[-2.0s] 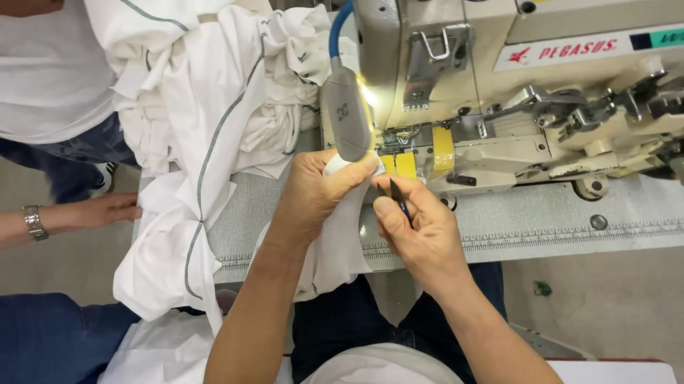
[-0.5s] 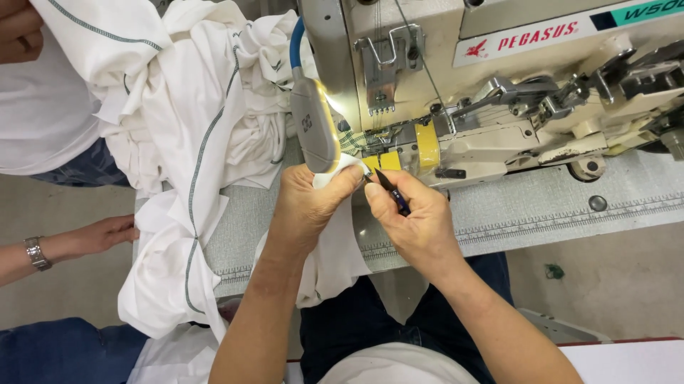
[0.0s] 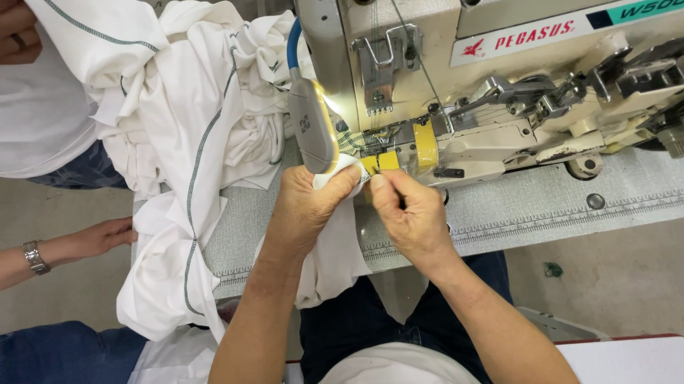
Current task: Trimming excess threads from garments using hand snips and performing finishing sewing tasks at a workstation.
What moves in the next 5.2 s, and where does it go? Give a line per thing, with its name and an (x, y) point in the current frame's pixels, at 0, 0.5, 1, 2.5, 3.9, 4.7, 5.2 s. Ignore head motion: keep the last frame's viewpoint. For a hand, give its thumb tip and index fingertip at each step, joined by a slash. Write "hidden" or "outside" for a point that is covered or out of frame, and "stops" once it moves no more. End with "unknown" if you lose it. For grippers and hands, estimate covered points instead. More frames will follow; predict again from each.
right hand: (376, 179)/(362, 183) (372, 193)/(367, 182) (369, 189)/(368, 184) (372, 185)/(368, 193) (376, 183)/(369, 186) (367, 187)/(363, 191) (382, 184)/(373, 190)

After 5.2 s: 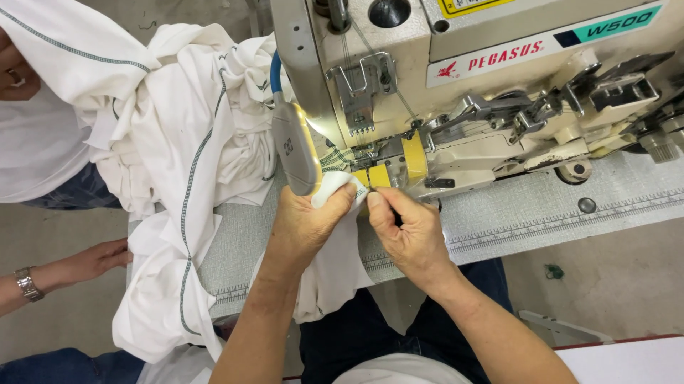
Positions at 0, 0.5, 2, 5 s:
white fabric piece with green seam: (337, 251) (337, 252) (328, 286) hidden
left hand: (351, 195)/(345, 183) (354, 198)/(348, 188) (347, 245)/(359, 226) unknown
right hand: (373, 198)/(364, 203) (364, 202)/(361, 205) (365, 234)/(371, 238) unknown

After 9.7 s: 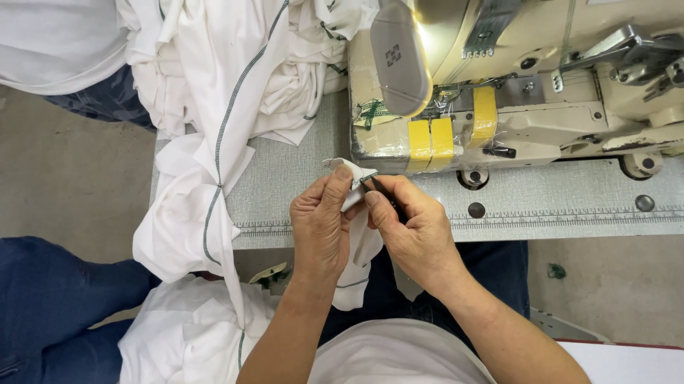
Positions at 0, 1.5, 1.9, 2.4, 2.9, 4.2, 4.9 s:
black thread snips: (390, 201) (407, 204) (408, 205) (412, 210) (415, 206) (394, 226) (427, 192)
white fabric piece with green seam: (360, 235) (373, 231) (373, 231) (375, 231) (377, 231) (359, 251) (369, 231)
left hand: (347, 175)/(354, 178) (377, 183)/(379, 182) (377, 184)/(376, 180) (379, 189)/(379, 187) (375, 196)/(377, 194) (362, 210)/(361, 216) (372, 161)/(376, 164)
right hand: (370, 196)/(360, 187) (389, 197)/(381, 193) (390, 197)/(381, 196) (393, 200)/(387, 204) (390, 195)/(389, 209) (373, 221)/(368, 215) (431, 191)/(417, 189)

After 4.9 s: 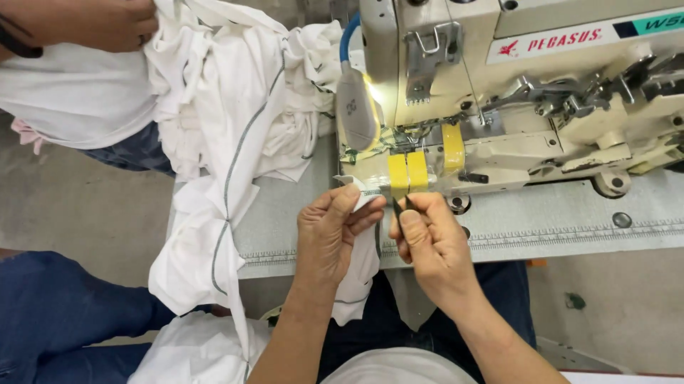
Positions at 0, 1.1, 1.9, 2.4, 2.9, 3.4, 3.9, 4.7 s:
black thread snips: (405, 213) (392, 206) (408, 221) (426, 223) (407, 223) (396, 224) (399, 225) (404, 229)
white fabric piece with green seam: (359, 251) (375, 250) (377, 248) (381, 247) (373, 255) (367, 250) stops
left hand: (358, 190)/(362, 191) (375, 192)/(378, 193) (379, 200)/(379, 199) (379, 205)/(385, 209) (373, 210)/(376, 213) (362, 202)/(367, 204) (368, 205)/(372, 205) (368, 206)/(373, 212)
right hand: (407, 212)/(397, 211) (388, 207)/(378, 208) (388, 213)/(381, 216) (417, 196)/(411, 213) (386, 209)/(381, 214) (381, 222)/(372, 222) (382, 219)/(376, 217) (385, 227)/(382, 231)

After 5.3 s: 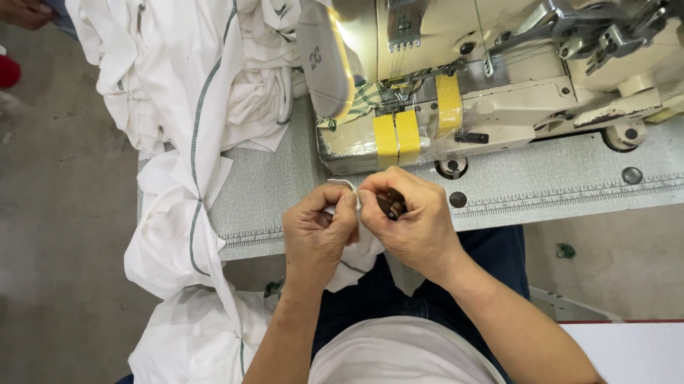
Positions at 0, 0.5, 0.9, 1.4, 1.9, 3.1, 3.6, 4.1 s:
black thread snips: (392, 204) (393, 190) (382, 198) (376, 196) (373, 191) (381, 200) (405, 183) (401, 186)
white fabric piece with green seam: (360, 241) (359, 244) (348, 226) (350, 226) (355, 226) (364, 232) (366, 227) (358, 234)
left hand: (355, 195)/(357, 202) (353, 193)/(356, 200) (335, 174)/(340, 172) (342, 176)/(344, 172) (344, 179)/(347, 176) (347, 182)/(350, 182) (348, 191)/(352, 195) (353, 197)/(357, 198)
right hand: (356, 192)/(359, 197) (361, 188)/(365, 193) (367, 200)/(357, 198) (355, 194)/(344, 184) (359, 193)/(349, 192) (364, 191)/(353, 190) (388, 184)/(389, 196) (368, 185)/(366, 198)

